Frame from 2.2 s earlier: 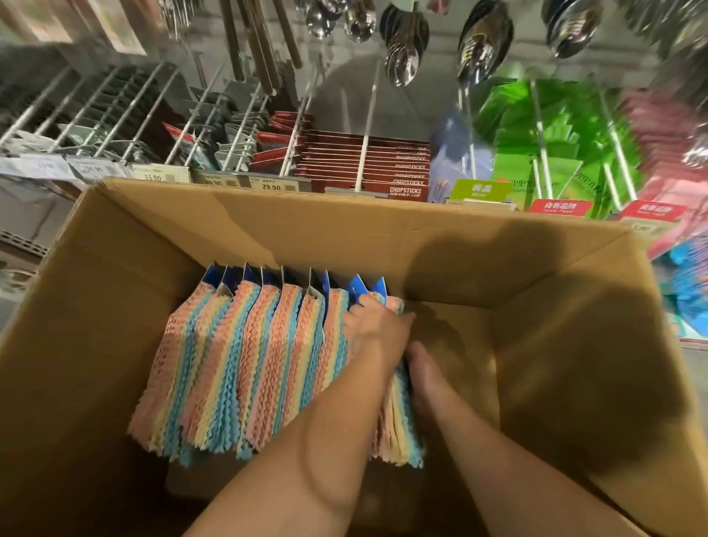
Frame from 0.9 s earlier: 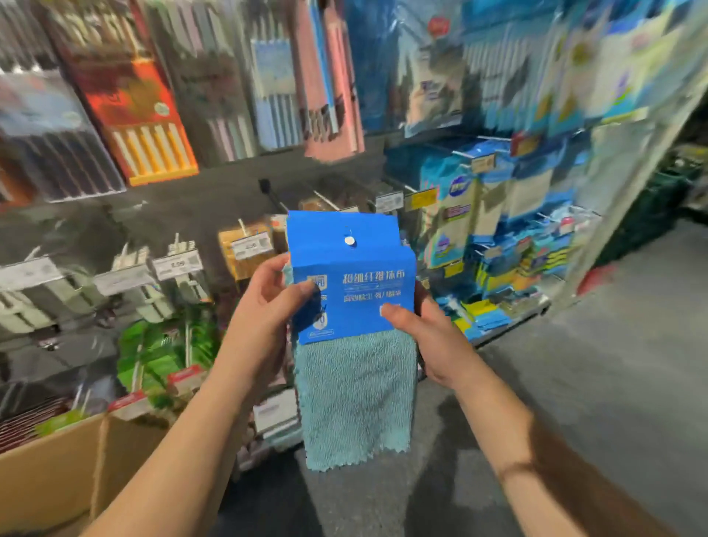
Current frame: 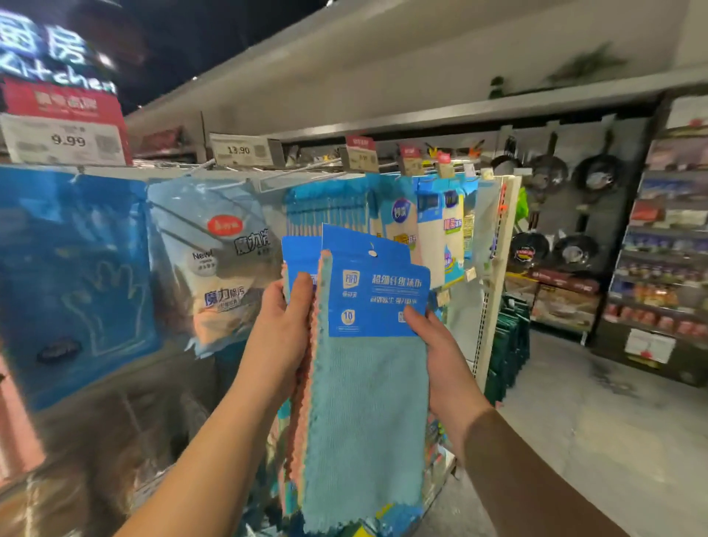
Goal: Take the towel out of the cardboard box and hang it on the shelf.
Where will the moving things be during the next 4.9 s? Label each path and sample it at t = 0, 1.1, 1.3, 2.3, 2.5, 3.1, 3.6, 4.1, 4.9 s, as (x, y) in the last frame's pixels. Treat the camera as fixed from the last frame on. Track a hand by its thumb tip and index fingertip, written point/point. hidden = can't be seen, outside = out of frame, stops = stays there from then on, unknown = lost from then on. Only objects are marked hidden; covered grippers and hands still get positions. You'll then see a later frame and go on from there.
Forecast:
pastel towel pack with blue header: (367, 382) (369, 242) (369, 236) (315, 193) (314, 189) hidden hidden hidden hidden
pastel towel pack with blue header: (297, 371) (344, 288) (350, 285) (342, 276) (344, 274) (366, 260) (360, 239) (335, 239) (336, 235)
left hand: (306, 273)/(312, 286) (306, 244)/(311, 242) (310, 241)/(320, 238) (307, 228)/(315, 229) (313, 228)/(320, 230) (353, 212)/(342, 215) (342, 211)/(333, 216) (315, 212)/(306, 218) (327, 271)/(316, 271)
right hand: (402, 314)/(389, 296) (372, 208)/(365, 205) (371, 204)/(363, 203) (326, 213)/(321, 216) (328, 221)/(323, 230) (375, 225)/(368, 220) (371, 205)/(366, 203) (350, 206)/(344, 217) (347, 261)/(344, 266)

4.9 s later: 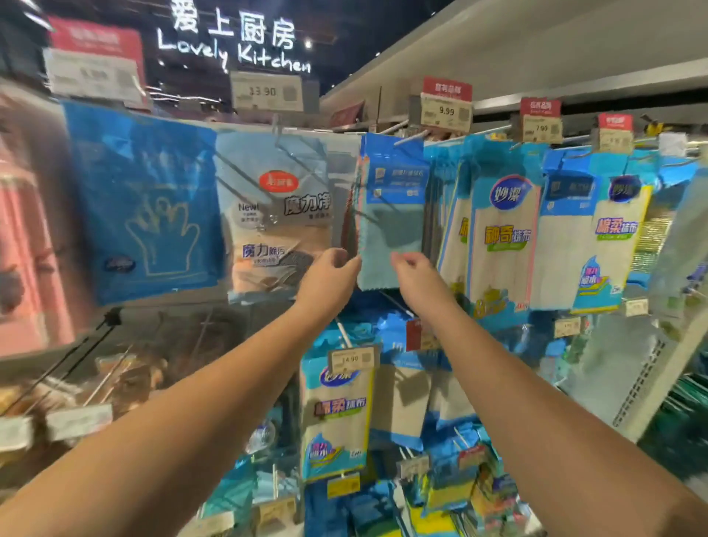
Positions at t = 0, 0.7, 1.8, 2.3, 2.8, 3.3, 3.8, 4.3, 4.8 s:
left hand: (359, 256)/(353, 254) outside unknown
right hand: (392, 250)/(398, 255) outside outside outside outside unknown

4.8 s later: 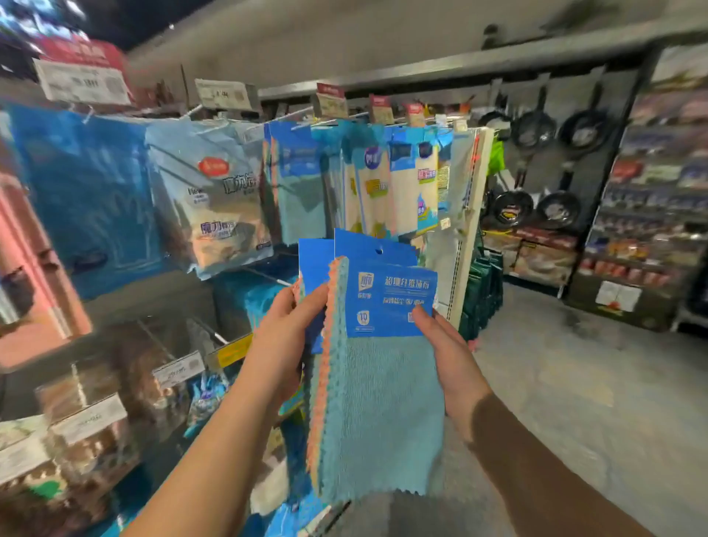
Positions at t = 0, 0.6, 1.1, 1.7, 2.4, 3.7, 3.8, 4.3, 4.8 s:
pastel towel pack with blue header: (384, 371) (372, 227) (340, 185) (330, 181) (309, 139) hidden hidden hidden hidden
pastel towel pack with blue header: (313, 332) (307, 232) (307, 220) (313, 210) (319, 208) (329, 183) (325, 185) (304, 182) (317, 177)
left hand: (331, 293)/(331, 292) (276, 190)/(278, 186) (273, 181)/(275, 172) (282, 172)/(283, 165) (291, 170)/(293, 164) (310, 150)/(297, 152) (306, 151)/(292, 154) (285, 158)/(272, 164) (294, 223)/(282, 224)
right hand: (412, 315)/(406, 304) (382, 199)/(378, 196) (347, 160)/(344, 160) (330, 152)/(325, 157) (324, 160)/(325, 166) (333, 147)/(330, 151) (328, 148)/(327, 155) (312, 153)/(313, 164) (325, 212)/(326, 209)

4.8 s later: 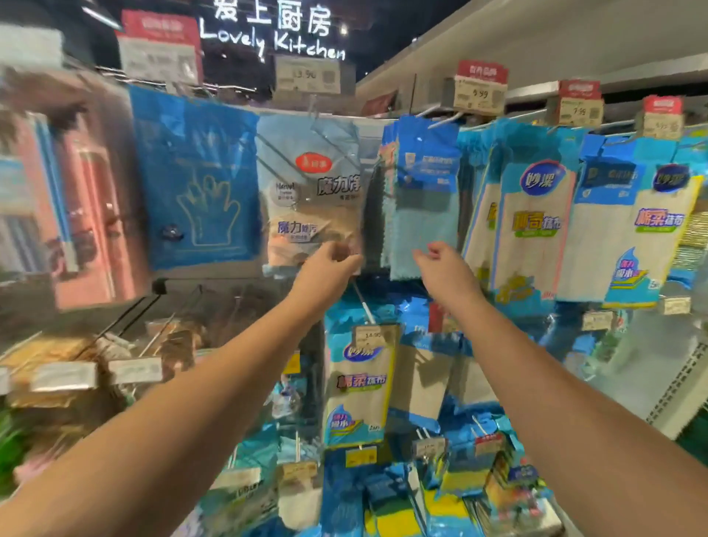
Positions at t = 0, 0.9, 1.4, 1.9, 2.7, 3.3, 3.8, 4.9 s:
pastel towel pack with blue header: hidden outside outside outside outside outside hidden (352, 504)
pastel towel pack with blue header: hidden outside outside outside outside outside hidden (234, 458)
left hand: (360, 255)/(351, 252) outside outside outside outside outside unknown
right hand: (417, 249)/(428, 244) outside outside outside outside outside unknown

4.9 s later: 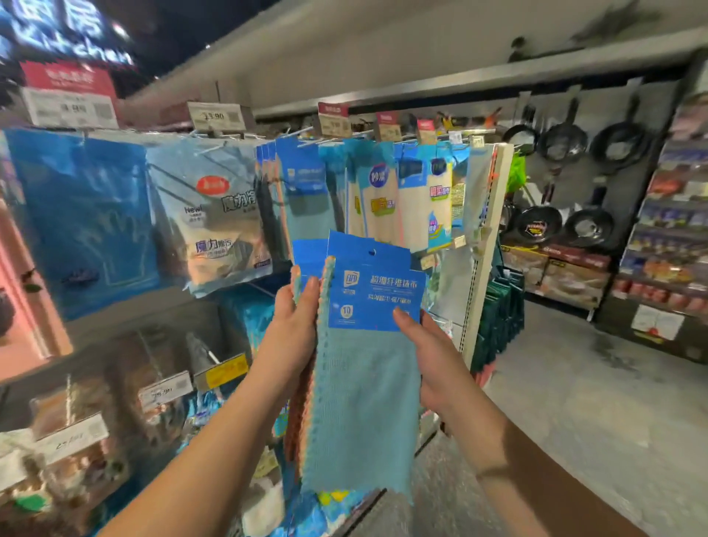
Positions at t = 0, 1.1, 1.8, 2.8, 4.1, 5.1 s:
pastel towel pack with blue header: (365, 365) (344, 202) (339, 194) (308, 150) hidden hidden
pastel towel pack with blue header: (304, 360) (315, 241) (315, 231) (321, 221) (328, 206) (315, 197)
left hand: (307, 276)/(314, 286) (275, 194)/(280, 202) (279, 184)/(285, 188) (292, 172)/(299, 179) (312, 166)/(297, 170) (282, 250)/(272, 250)
right hand: (392, 313)/(386, 304) (346, 176)/(342, 174) (342, 165)/(338, 165) (328, 182)/(328, 185) (333, 165)/(334, 172) (321, 242)/(327, 228)

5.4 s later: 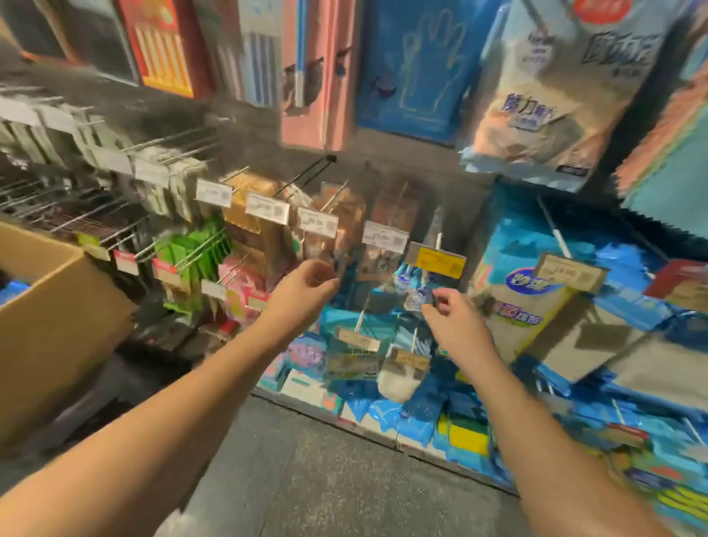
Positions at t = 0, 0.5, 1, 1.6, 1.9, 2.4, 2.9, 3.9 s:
pastel towel pack with blue header: hidden outside outside outside outside outside outside (26, 332)
pair of pastel towel packs with blue headers: hidden outside outside outside outside outside outside (6, 270)
left hand: (337, 281)/(334, 276) outside outside outside outside outside outside outside
right hand: (422, 303)/(431, 291) (23, 415)/(51, 396) outside outside outside outside outside outside/(90, 244)

